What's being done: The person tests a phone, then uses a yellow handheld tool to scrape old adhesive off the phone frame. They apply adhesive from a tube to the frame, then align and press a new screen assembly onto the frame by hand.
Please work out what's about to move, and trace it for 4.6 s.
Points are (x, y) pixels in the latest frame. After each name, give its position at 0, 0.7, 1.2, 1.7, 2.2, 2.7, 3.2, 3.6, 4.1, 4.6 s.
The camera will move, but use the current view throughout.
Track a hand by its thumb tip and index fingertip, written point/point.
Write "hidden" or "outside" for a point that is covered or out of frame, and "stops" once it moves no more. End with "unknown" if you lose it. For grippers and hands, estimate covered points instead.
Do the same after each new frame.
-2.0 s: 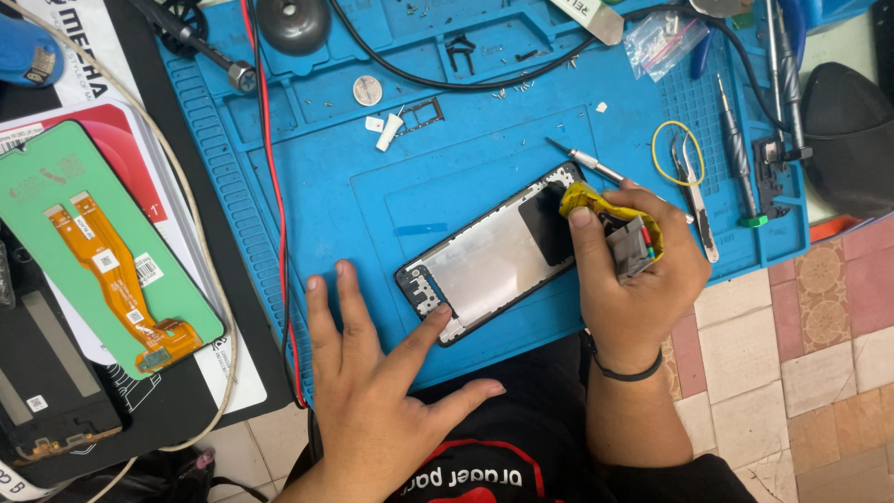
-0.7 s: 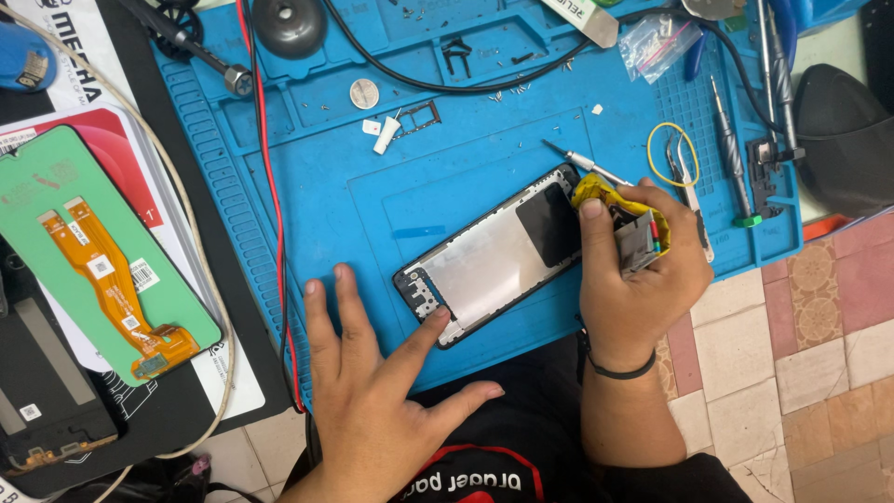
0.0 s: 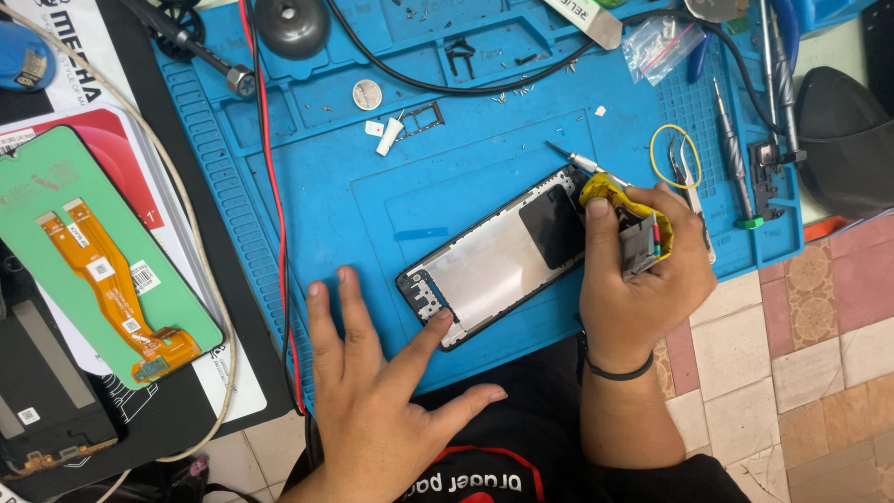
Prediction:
yellow adhesive tube: (630, 222) (702, 229) (849, 216) (382, 437) (359, 411) (389, 388) (420, 373) (423, 383) stops
white tube cap: (390, 137) (390, 137) (390, 137) (390, 137) (429, 177) (484, 233) (541, 278) (522, 296) (517, 302) (523, 318)
left hand: (495, 395)/(441, 319) (493, 393)/(437, 316) (456, 378)/(407, 332) (387, 441)/(388, 369) (316, 387)/(353, 335) (386, 385)/(409, 323) (442, 381)/(456, 319) (453, 387)/(465, 323) (458, 392)/(470, 329) (462, 396)/(476, 333)
right hand: (598, 197)/(632, 201) (662, 204)/(698, 204) (881, 254)/(840, 202) (466, 465)/(419, 406) (406, 144)/(406, 139) (503, 251)/(474, 208) (552, 304)/(552, 252) (525, 320)/(524, 272) (522, 325)/(522, 276) (525, 339)/(525, 298)

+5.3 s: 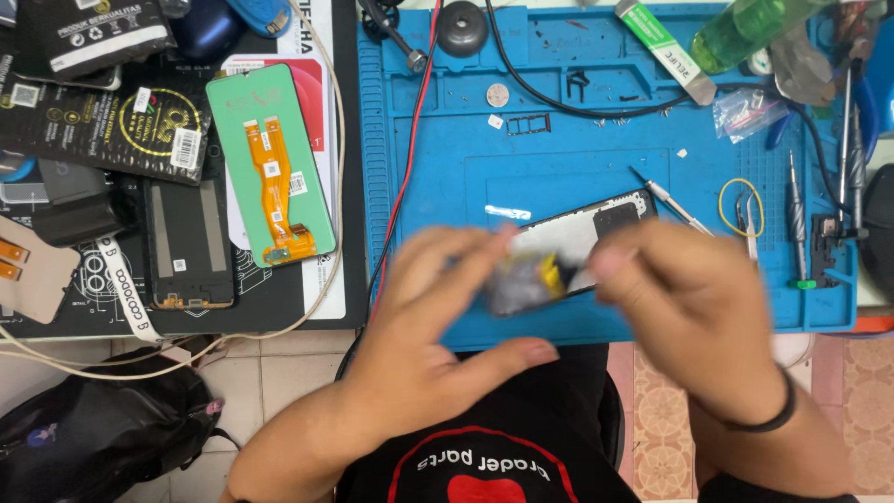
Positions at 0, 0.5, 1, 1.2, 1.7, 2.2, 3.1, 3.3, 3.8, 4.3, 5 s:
black and silver phone frame: (571, 238) (571, 238) (571, 238) (571, 238) (571, 238) (571, 238) (571, 238) (571, 238) (571, 238) (571, 238) (571, 261)
green-backed screen assembly with orange flex cable: (270, 166) (270, 166) (270, 166) (270, 166) (256, 163) (241, 161) (275, 177) (459, 213) (532, 238) (736, 378) (719, 364)
left hand: (526, 346)/(497, 235) (449, 396)/(445, 347) (273, 293)/(264, 303) (284, 207)/(209, 174) (268, 200)/(172, 124) (249, 193)/(148, 118) (314, 268)/(301, 217) (479, 293)/(451, 228) (535, 290)/(517, 250) (557, 254)/(538, 185) (573, 183)/(531, 235)

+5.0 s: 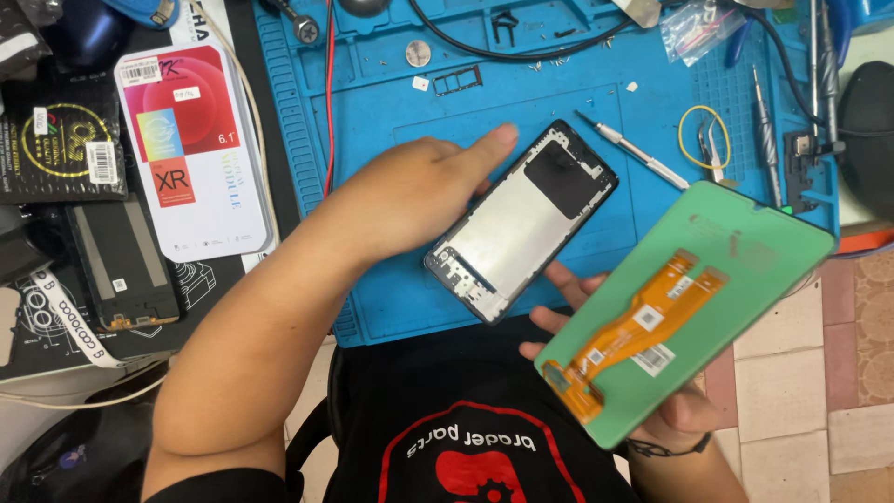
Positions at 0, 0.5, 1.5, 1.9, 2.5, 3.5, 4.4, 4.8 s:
black and silver phone frame: (521, 222) (490, 243) (348, 217) (413, 193) (386, 165) (386, 168) (363, 170) (362, 170)
green-backed screen assembly with orange flex cable: (682, 310) (660, 317) (564, 235) (557, 230) stops
silver craft knife: (644, 158) (644, 158) (644, 158) (635, 152) (657, 190) (560, 324) (550, 331) (546, 337)
left hand: (506, 138)/(482, 200) (448, 217)/(480, 201) (271, 247)/(337, 166) (320, 217)/(393, 156) (317, 193)/(408, 139) (292, 187)/(409, 137) (264, 189)/(394, 137) (264, 190)/(392, 125)
right hand: (683, 403)/(594, 275) (667, 423)/(574, 285) (596, 294)/(589, 189) (634, 159)/(637, 138) (672, 208)/(668, 180) (582, 325)/(550, 331) (566, 335)/(538, 336) (549, 356)/(539, 333)

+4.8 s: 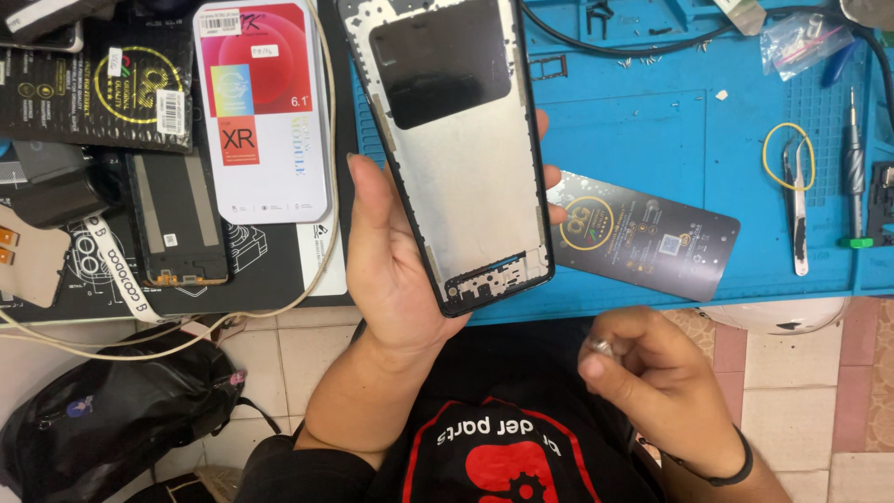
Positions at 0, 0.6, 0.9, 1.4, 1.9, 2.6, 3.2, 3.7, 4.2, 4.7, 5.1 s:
black and silver phone frame: (453, 149) (451, 152) (457, 146) (465, 145) (465, 145) (476, 150) (471, 155) (477, 157) (360, 158) (368, 157) (369, 155)
silver craft knife: (599, 347) (575, 350) (628, 340) (699, 358) (545, 372) (545, 375) (623, 319) (594, 310) (863, 388) outside outside
left hand: (347, 160)/(487, 106) (339, 160)/(486, 102) (342, 155)/(488, 98) (398, 169)/(492, 128) (407, 205)/(497, 123) (423, 219)/(501, 131) (407, 201)/(506, 130) (409, 204)/(517, 144) (308, 206)/(407, 131) (309, 188)/(400, 141) (312, 186)/(406, 140)
right hand: (598, 366)/(589, 341) (587, 366)/(583, 351) (641, 367)/(621, 317) (699, 403)/(666, 339) (540, 361)/(554, 319) (562, 274)/(554, 251) (631, 300)/(602, 278) (592, 281)/(556, 265) (812, 386)/(794, 359) (886, 364)/outside outside

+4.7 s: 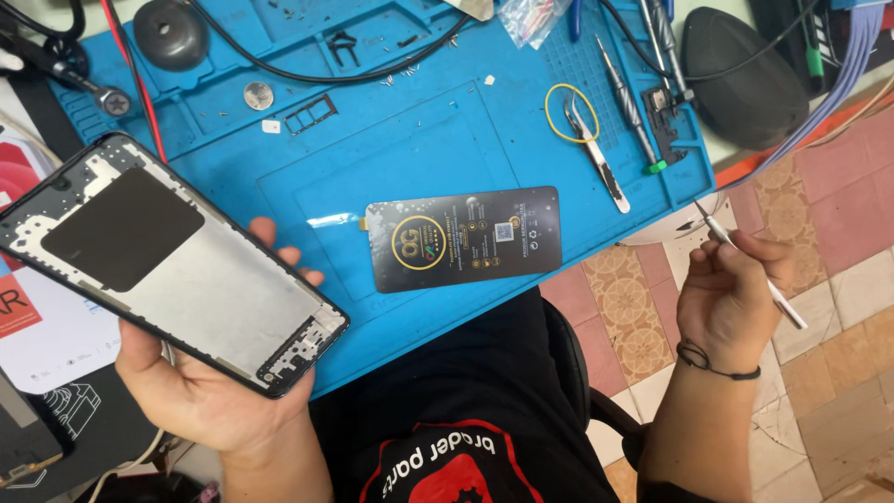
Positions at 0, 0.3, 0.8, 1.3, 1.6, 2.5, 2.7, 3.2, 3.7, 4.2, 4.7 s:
black and silver phone frame: (170, 265) (171, 263) (263, 237) (257, 240) (252, 242) (233, 272) (239, 279) (216, 284) (265, 275) (309, 270) (334, 274)
green-backed screen assembly with orange flex cable: (464, 239) (464, 239) (464, 239) (464, 239) (464, 239) (524, 161) (494, 171) (422, 283) (403, 260) (379, 245) (378, 255)
silver craft knife: (751, 268) (761, 276) hidden hidden hidden hidden (589, 158) stops
left hand: (111, 325)/(201, 236) (116, 321)/(208, 232) (187, 285)/(298, 206) (184, 280)/(288, 211) (178, 286)/(286, 209) (235, 341)/(200, 229) (262, 347)/(206, 232) (268, 363)/(198, 255) (328, 357)/(201, 230) (369, 349)/(254, 218) (395, 345)/(343, 240)
right hand: (731, 250)/(748, 248) (746, 260)/(758, 254) (574, 203)/(576, 178) (522, 243)/(528, 181) (517, 269)/(511, 190) (589, 234)/(524, 139) (545, 272)/(508, 142) (486, 362)/(436, 252) (462, 340)/(418, 210) (432, 317)/(385, 197) (434, 325)/(383, 223)

